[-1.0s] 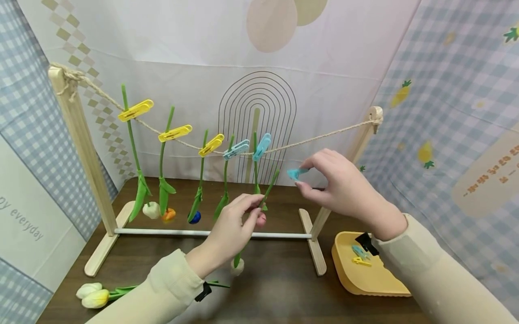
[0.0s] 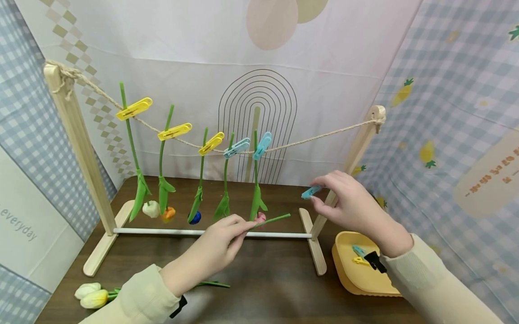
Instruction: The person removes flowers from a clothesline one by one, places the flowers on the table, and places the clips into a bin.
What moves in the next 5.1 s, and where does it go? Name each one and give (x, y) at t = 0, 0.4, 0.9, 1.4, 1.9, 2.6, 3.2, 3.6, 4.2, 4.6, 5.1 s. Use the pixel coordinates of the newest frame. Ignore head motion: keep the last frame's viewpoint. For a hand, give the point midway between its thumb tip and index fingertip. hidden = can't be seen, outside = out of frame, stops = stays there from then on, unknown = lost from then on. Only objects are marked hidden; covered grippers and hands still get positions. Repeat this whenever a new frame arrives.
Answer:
pale pinkish-white tulip: (229, 234) (204, 243) (163, 263) (143, 277) (138, 279) (141, 282) (141, 285) (116, 296) stops
turquoise clothespin: (311, 192) (322, 202) (342, 222) (363, 243) (357, 242) (353, 248) (351, 248) (349, 250) stops
left hand: (254, 229) (243, 241) (221, 255) (205, 270) (204, 277) (200, 280) (201, 279) (210, 277) (228, 256) (237, 239) (247, 220)
right hand: (314, 194) (325, 204) (345, 223) (363, 242) (357, 243) (355, 247) (356, 248) (353, 244) (337, 225) (322, 207) (301, 184)

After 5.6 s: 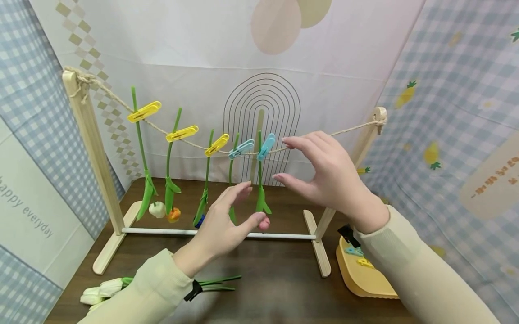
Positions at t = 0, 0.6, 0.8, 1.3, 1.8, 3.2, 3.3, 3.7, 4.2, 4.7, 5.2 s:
pink tulip: (261, 186) (261, 186) (261, 186) (262, 201) (259, 201) (257, 203) (257, 204) (249, 208) (236, 213) (223, 226) (209, 246)
turquoise clothespin: (267, 147) (267, 147) (267, 148) (266, 155) (268, 158) (268, 154) (269, 152) (274, 158) (281, 174) (292, 189) (298, 203)
left hand: (259, 199) (264, 177) (267, 176) (265, 179) (264, 180) (262, 186) (262, 188) (255, 195) (246, 205) (242, 219) (238, 239)
right hand: (282, 159) (270, 140) (271, 142) (269, 142) (274, 147) (278, 150) (279, 148) (284, 154) (286, 176) (296, 191) (304, 206)

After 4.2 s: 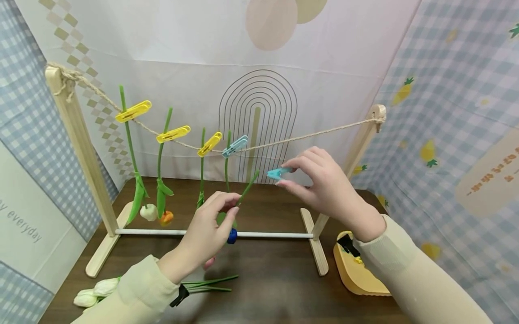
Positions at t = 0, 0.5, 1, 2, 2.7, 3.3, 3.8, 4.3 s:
pink tulip: (232, 214) (219, 228) (205, 249) (172, 267) (157, 279) (158, 285) (155, 286) (105, 292)
turquoise clothespin: (278, 174) (289, 188) (295, 203) (314, 236) (352, 243) (353, 249) stops
left hand: (243, 206) (239, 220) (235, 241) (216, 263) (208, 275) (207, 280) (206, 281) (215, 281)
right hand: (283, 177) (293, 191) (301, 206) (320, 239) (352, 243) (357, 251) (357, 252) (352, 248)

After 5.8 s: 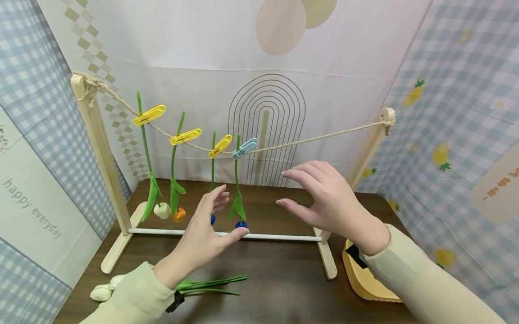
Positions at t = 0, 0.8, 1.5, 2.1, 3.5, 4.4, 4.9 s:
dark blue tulip: (238, 190) (238, 190) (241, 197) (241, 202) (238, 209) (234, 216) (222, 224)
pale blue clothespin: (245, 148) (245, 148) (246, 155) (244, 160) (254, 151) (277, 180) (299, 206)
left hand: (238, 208) (245, 186) (245, 178) (246, 178) (245, 187) (244, 196) (240, 212)
right hand: (283, 188) (253, 148) (254, 150) (254, 151) (264, 150) (282, 183) (302, 207)

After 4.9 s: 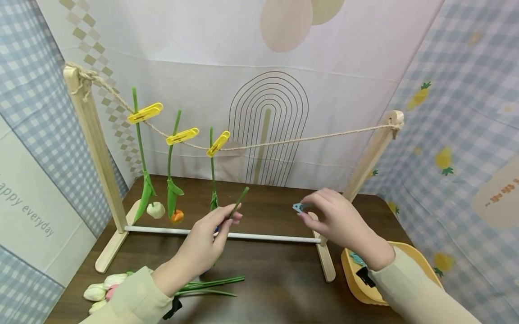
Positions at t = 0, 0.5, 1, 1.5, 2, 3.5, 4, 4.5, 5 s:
dark blue tulip: (221, 226) (213, 226) (207, 241) (178, 262) (161, 272) (159, 297) stops
pale blue clothespin: (299, 208) (327, 237) (351, 244) (362, 247) (361, 254) (359, 256) hidden hidden hidden
left hand: (240, 214) (240, 226) (239, 235) (227, 255) (209, 279) (215, 269) (210, 247) (209, 221) (215, 198)
right hand: (304, 210) (332, 237) (355, 246) (363, 250) (360, 252) (358, 244) (320, 230) (287, 206) (256, 181)

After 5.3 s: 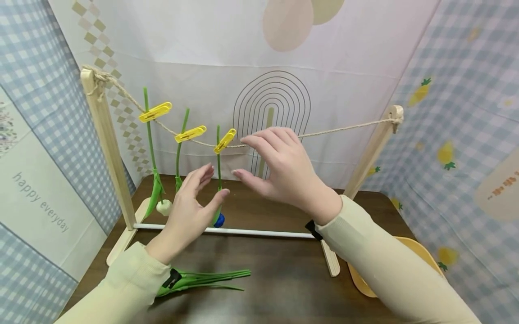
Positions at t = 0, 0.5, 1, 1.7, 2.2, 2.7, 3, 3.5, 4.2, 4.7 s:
dark blue tulip: (219, 181) (219, 178) (220, 185) (219, 186) (219, 187) (219, 189) (220, 195) (216, 198) (214, 212) (204, 221)
yellow clothespin: (225, 141) (226, 140) (225, 144) (224, 149) (223, 153) (222, 153) (229, 144) (240, 155) (265, 187) (284, 204)
left hand: (223, 178) (226, 170) (225, 170) (225, 172) (226, 172) (226, 175) (228, 179) (224, 183) (224, 199) (223, 210)
right hand: (242, 156) (229, 136) (232, 133) (231, 143) (229, 149) (232, 150) (241, 143) (250, 154) (271, 188) (287, 205)

